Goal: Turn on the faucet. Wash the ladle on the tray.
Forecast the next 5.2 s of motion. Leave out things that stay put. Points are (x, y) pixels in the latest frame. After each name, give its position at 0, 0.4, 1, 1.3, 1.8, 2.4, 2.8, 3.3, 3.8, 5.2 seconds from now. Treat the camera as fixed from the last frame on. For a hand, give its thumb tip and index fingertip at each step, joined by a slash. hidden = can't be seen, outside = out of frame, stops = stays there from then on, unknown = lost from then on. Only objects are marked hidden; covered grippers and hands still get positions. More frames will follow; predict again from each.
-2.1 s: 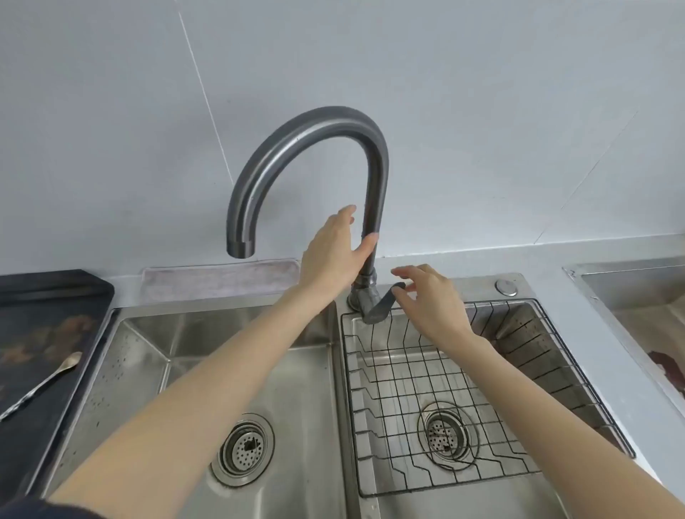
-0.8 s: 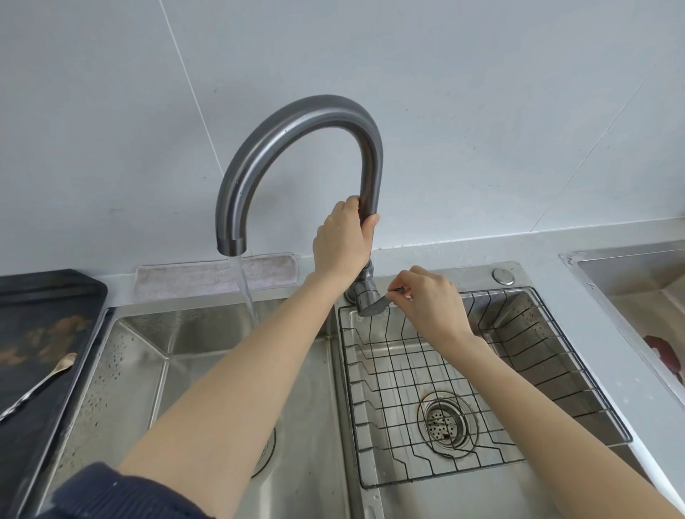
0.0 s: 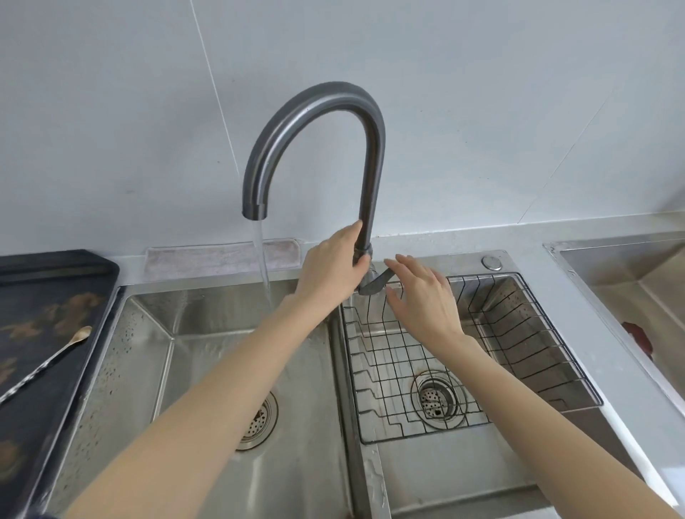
twisted metal bar spoon with fork end: (24, 382) (24, 382) (24, 382) (24, 382) (24, 382) (66, 396) (70, 400) (70, 377) (157, 333) (287, 335)
left hand: (368, 251)/(361, 217) (336, 336)/(322, 288) (177, 375)/(171, 326) (97, 369)/(96, 326) (22, 372)/(25, 338) (2, 385)/(8, 378) outside/(6, 378) outside/(11, 358) (86, 348)/(95, 342) (272, 329)/(266, 331)
right hand: (389, 285)/(388, 256) (356, 335)/(365, 288) (228, 385)/(244, 334) (150, 387)/(166, 340) (65, 380)/(74, 349) (30, 372)/(24, 362) (43, 367)/(34, 367) (29, 347)/(32, 341) (100, 324)/(111, 312) (267, 264)/(261, 264)

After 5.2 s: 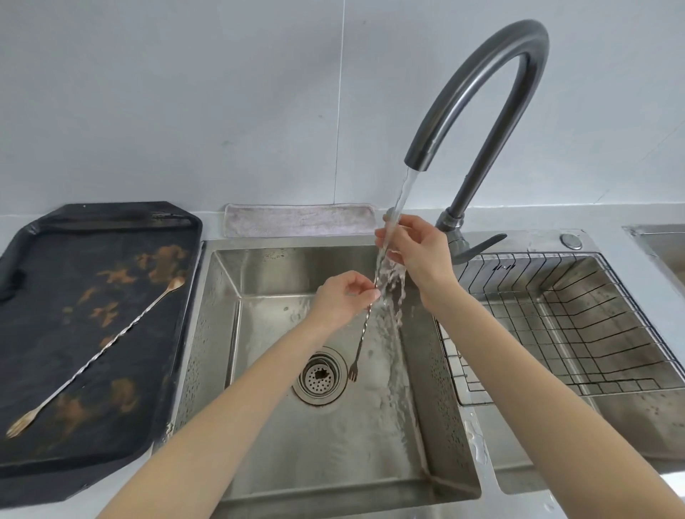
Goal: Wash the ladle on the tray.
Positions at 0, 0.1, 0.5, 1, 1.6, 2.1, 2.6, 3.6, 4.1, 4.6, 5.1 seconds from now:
twisted metal bar spoon with fork end: (372, 300) (374, 300) (379, 306) (387, 305) (352, 257) (330, 265) (376, 282) (379, 285) (382, 282) (384, 272) (376, 252)
left hand: (381, 290)/(379, 291) (381, 291)/(379, 292) (386, 293)/(384, 296) (396, 281)/(393, 290) (331, 244)/(338, 245) (309, 268)/(316, 268) (367, 251)/(371, 244) (400, 227)/(407, 219) (395, 213)/(403, 212) (388, 206)/(396, 193) (366, 189)/(376, 185)
right hand: (386, 223)/(380, 223) (386, 214)/(379, 223) (385, 207)/(374, 200) (380, 221)/(375, 203) (429, 249)/(396, 272) (387, 254)/(382, 249) (373, 248)/(372, 253) (381, 256)/(369, 264) (378, 252)/(376, 259) (379, 226)/(369, 231) (379, 279)/(370, 276)

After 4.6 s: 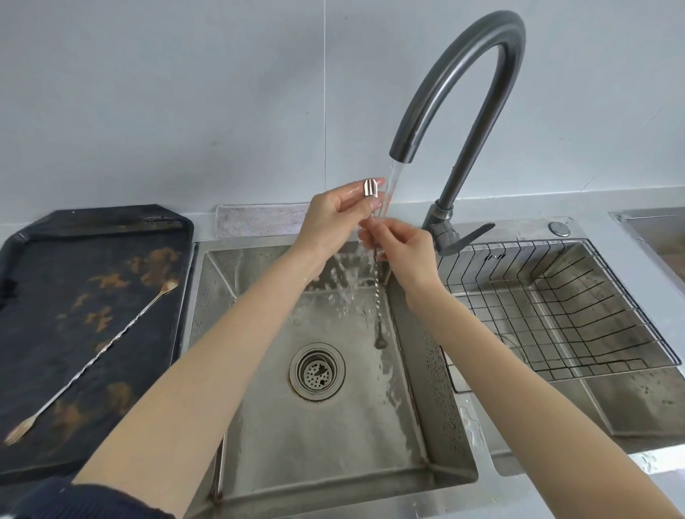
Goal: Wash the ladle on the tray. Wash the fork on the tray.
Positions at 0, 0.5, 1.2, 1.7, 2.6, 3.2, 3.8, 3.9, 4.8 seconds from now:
twisted metal bar spoon with fork end: (376, 264) (368, 245) (339, 325) (328, 357) (332, 367) stops
twisted metal bar spoon with fork end: (94, 360) (94, 360) (94, 360) (94, 360) (94, 360) (94, 360) (112, 347) (114, 346) (145, 313)
left hand: (377, 199)/(384, 186) (354, 184)/(364, 178) (333, 318)/(328, 307) (335, 364)/(328, 355) (314, 358)/(314, 340) (175, 310)/(180, 292) (103, 339)/(99, 332) (101, 338)/(99, 336) (135, 315)/(135, 308)
right hand: (368, 220)/(359, 224) (371, 272)/(362, 270) (355, 339)/(352, 347) (347, 389)/(341, 384) (339, 369)/(337, 356) (232, 318)/(233, 299) (142, 319)/(134, 313) (142, 322)/(133, 317) (139, 294)/(145, 288)

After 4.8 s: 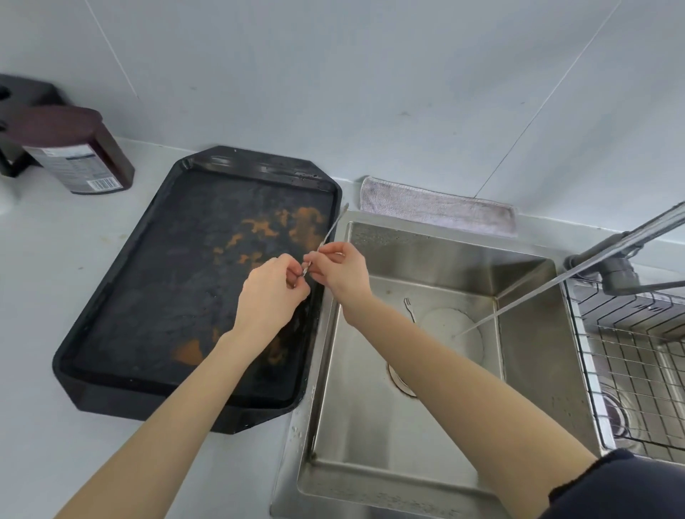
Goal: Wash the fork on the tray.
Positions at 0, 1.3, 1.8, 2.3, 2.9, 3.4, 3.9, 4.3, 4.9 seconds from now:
twisted metal bar spoon with fork end: (304, 272) (503, 336) (494, 329) (517, 323) (537, 312) (545, 260) (525, 262) (535, 299) (542, 305)
left hand: (303, 273)/(300, 266) (501, 334)/(500, 327) (492, 322)/(497, 319) (522, 325)/(516, 322) (550, 307)/(545, 306) (553, 252)/(567, 249) (500, 255)/(514, 255) (504, 297)/(515, 308) (582, 282)/(569, 275)
right hand: (311, 253)/(322, 250) (557, 279)/(560, 282) (555, 273)/(545, 263) (591, 255)/(591, 257) (573, 274)/(563, 267) (600, 302)/(570, 308) (584, 275)/(592, 266) (571, 260)/(561, 258) (582, 266)/(578, 250)

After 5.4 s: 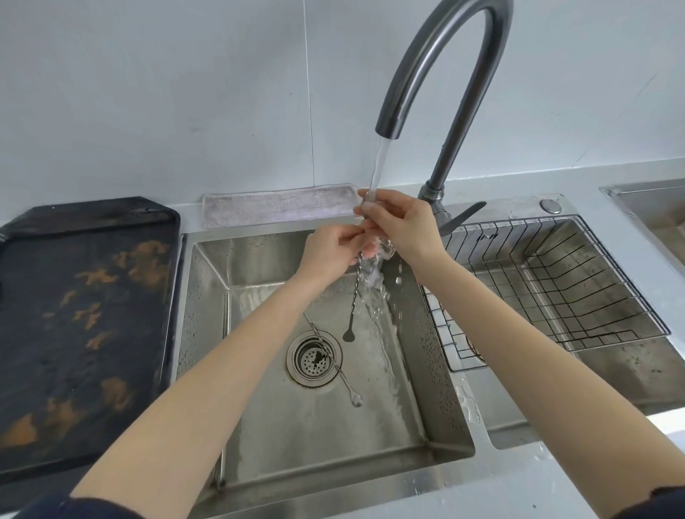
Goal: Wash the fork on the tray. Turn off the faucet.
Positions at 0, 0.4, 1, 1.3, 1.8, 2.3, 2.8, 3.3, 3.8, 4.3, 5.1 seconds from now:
twisted metal bar spoon with fork end: (359, 268) (364, 267) (369, 235) (348, 226) (331, 250) (293, 331) (291, 357) (290, 361) (289, 363) (291, 371) (291, 371)
left hand: (370, 230)/(378, 234) (371, 225)/(382, 233) (373, 198)/(379, 201) (337, 184)/(349, 178) (326, 256)/(332, 249) (290, 324)/(290, 320) (290, 351)/(289, 344) (283, 361)/(286, 355) (282, 359)/(289, 355) (278, 357)/(280, 352) (312, 321)/(313, 302)
right hand: (363, 203)/(357, 197) (368, 191)/(357, 198) (361, 255)/(359, 248) (351, 258)/(345, 253) (335, 275)/(326, 276) (299, 350)/(294, 348) (297, 364)/(292, 365) (297, 367)/(291, 367) (294, 368)/(285, 371) (296, 364)/(298, 363) (369, 328)/(367, 302)

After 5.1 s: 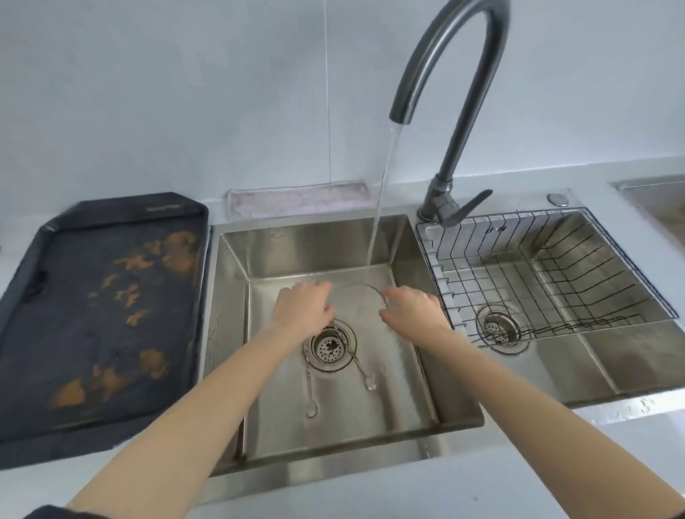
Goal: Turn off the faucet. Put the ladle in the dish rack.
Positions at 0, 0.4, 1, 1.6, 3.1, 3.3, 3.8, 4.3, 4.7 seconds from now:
left hand: (329, 301)/(329, 284) (402, 261)/(402, 231) (466, 184)/(453, 160) (484, 114)/(459, 109) (408, 206)/(401, 183) (371, 236)/(361, 214) (325, 294)/(314, 274) (327, 317)/(319, 310) (332, 327)/(329, 336)
right hand: (382, 307)/(380, 285) (446, 280)/(439, 258) (501, 206)/(491, 192) (483, 190)/(477, 193) (437, 223)/(430, 201) (410, 250)/(402, 227) (362, 291)/(357, 274) (354, 317)/(354, 309) (354, 333)/(353, 334)

